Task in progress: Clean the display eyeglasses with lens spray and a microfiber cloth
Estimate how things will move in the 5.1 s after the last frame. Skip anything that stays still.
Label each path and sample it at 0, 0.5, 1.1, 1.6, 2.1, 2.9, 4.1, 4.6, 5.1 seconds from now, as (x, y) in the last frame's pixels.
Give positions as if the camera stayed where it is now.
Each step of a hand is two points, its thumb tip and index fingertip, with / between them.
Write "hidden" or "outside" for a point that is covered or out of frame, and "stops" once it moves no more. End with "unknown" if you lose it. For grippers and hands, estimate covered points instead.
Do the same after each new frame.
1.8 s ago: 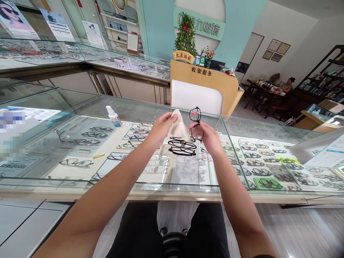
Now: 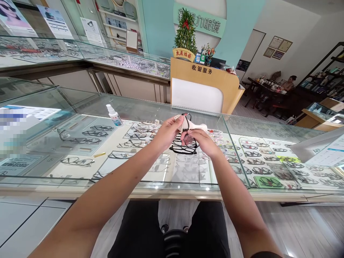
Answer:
black-framed eyeglasses: (188, 130) (188, 129) (190, 128) (188, 128) (189, 128) (188, 130) (192, 126) (203, 119) (206, 119)
left hand: (187, 117)/(186, 123) (189, 123)/(188, 120) (190, 127)/(190, 123) (191, 125)/(191, 118) (185, 119)/(188, 122) (191, 128)/(193, 121) (184, 115)/(189, 122) stops
right hand: (186, 130)/(182, 142) (187, 130)/(184, 141) (190, 128)/(185, 138) (187, 131)/(182, 141) (188, 129)/(183, 139) (187, 131)/(182, 141) (191, 126)/(183, 135) (205, 119)/(195, 123) (206, 118)/(196, 121)

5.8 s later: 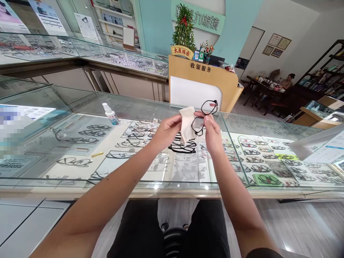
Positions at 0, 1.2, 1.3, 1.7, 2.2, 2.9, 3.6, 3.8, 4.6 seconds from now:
black-framed eyeglasses: (204, 117) (193, 120) (193, 121) (195, 119) (200, 117) (186, 127) (200, 118) (197, 118) (212, 114)
beige microfiber cloth: (187, 123) (186, 133) (185, 134) (186, 129) (181, 127) (185, 118) (181, 125) (188, 134) (185, 135)
left hand: (188, 126)/(191, 122) (196, 126)/(183, 135) (192, 122)/(183, 133) (197, 129)/(188, 135) (181, 114)/(182, 125) (187, 121)/(175, 131) (180, 114)/(182, 127) (194, 126)/(186, 137) (189, 123)/(182, 136)
right hand: (205, 116)/(194, 116) (193, 121)/(179, 124) (192, 123)/(178, 129) (195, 120)/(183, 129) (202, 117)/(191, 120) (185, 129)/(180, 138) (202, 119)/(194, 130) (200, 119)/(191, 129) (216, 115)/(204, 119)

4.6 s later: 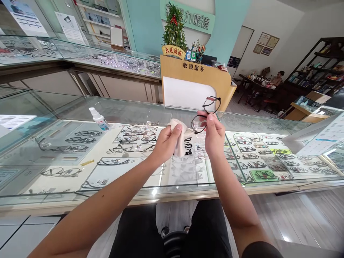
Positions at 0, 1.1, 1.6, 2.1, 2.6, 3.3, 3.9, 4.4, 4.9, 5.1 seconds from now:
black-framed eyeglasses: (205, 115) (203, 116) (190, 131) (181, 114) (192, 32) (196, 63) (193, 65) (194, 65) (196, 65) (197, 67)
beige microfiber cloth: (179, 137) (189, 173) stops
left hand: (183, 124)/(177, 138) (185, 133)/(182, 142) (188, 133)/(180, 113) (176, 117)/(161, 103) (186, 44)/(149, 9) (185, 74)/(168, 59) (183, 75)/(167, 58) (184, 75)/(169, 58) (189, 74)/(172, 58) (190, 74)/(173, 60)
right hand: (209, 115)/(198, 119) (209, 115)/(197, 125) (191, 126)/(188, 142) (194, 124)/(203, 112) (213, 57)/(228, 46) (212, 69)/(220, 66) (209, 78)/(215, 73) (210, 77)/(217, 75) (213, 77)/(215, 73) (213, 78)/(217, 72)

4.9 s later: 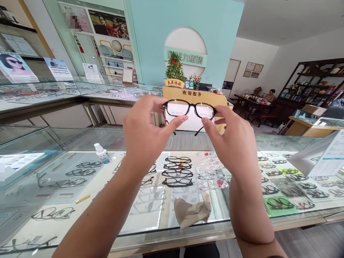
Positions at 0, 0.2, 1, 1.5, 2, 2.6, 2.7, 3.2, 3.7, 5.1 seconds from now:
black-framed eyeglasses: (191, 109) (192, 110) (191, 109) (192, 109) (189, 107) (187, 103) (189, 104) (183, 104) (192, 108) (188, 106)
left hand: (185, 116)/(171, 106) (186, 116)/(172, 107) (185, 114)/(171, 105) (192, 116)/(171, 104) (182, 111)/(171, 98) (182, 124)/(158, 93) (184, 127)/(159, 94) (178, 115)/(158, 90) (191, 123)/(166, 100) (181, 116)/(173, 95)
right hand: (206, 118)/(209, 112) (206, 118)/(211, 111) (206, 118)/(209, 111) (206, 119)/(208, 111) (204, 119)/(207, 108) (212, 102)/(208, 100) (211, 102)/(206, 102) (207, 106)/(207, 105) (213, 102)/(209, 103) (210, 103)/(205, 101)

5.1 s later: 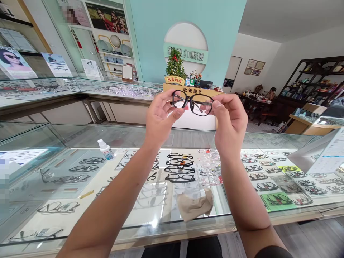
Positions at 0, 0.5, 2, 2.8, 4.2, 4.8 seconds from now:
black-framed eyeglasses: (191, 102) (195, 108) (195, 114) (188, 110) (183, 152) (183, 152)
left hand: (184, 113)/(176, 91) (189, 117)/(182, 93) (187, 112)/(181, 97) (188, 113)/(187, 116) (155, 158)/(154, 159) (140, 176)/(132, 179)
right hand: (214, 100)/(209, 97) (209, 106)/(206, 103) (195, 115)/(196, 120) (189, 118)/(186, 121) (208, 121)/(206, 121) (212, 125)/(213, 126)

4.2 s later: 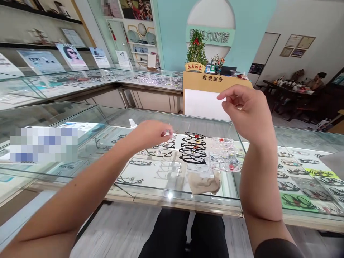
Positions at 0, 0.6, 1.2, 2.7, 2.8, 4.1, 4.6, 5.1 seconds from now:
thin rimless eyeglasses: (153, 153) (157, 152) (198, 126) (203, 124) (205, 125) (196, 106) (201, 111) (215, 126)
left hand: (171, 137)/(170, 138) (158, 151)/(152, 152) (197, 128)/(194, 132) (193, 128)/(193, 130) (194, 129)/(194, 131) (183, 119)/(183, 123) (187, 124)/(187, 127) (196, 134)/(198, 136)
right hand: (221, 103)/(219, 103) (224, 105)/(225, 107) (207, 135)/(205, 134) (215, 124)/(214, 126) (221, 122)/(220, 121) (205, 133)/(201, 131) (198, 136)/(197, 132) (192, 140)/(192, 137)

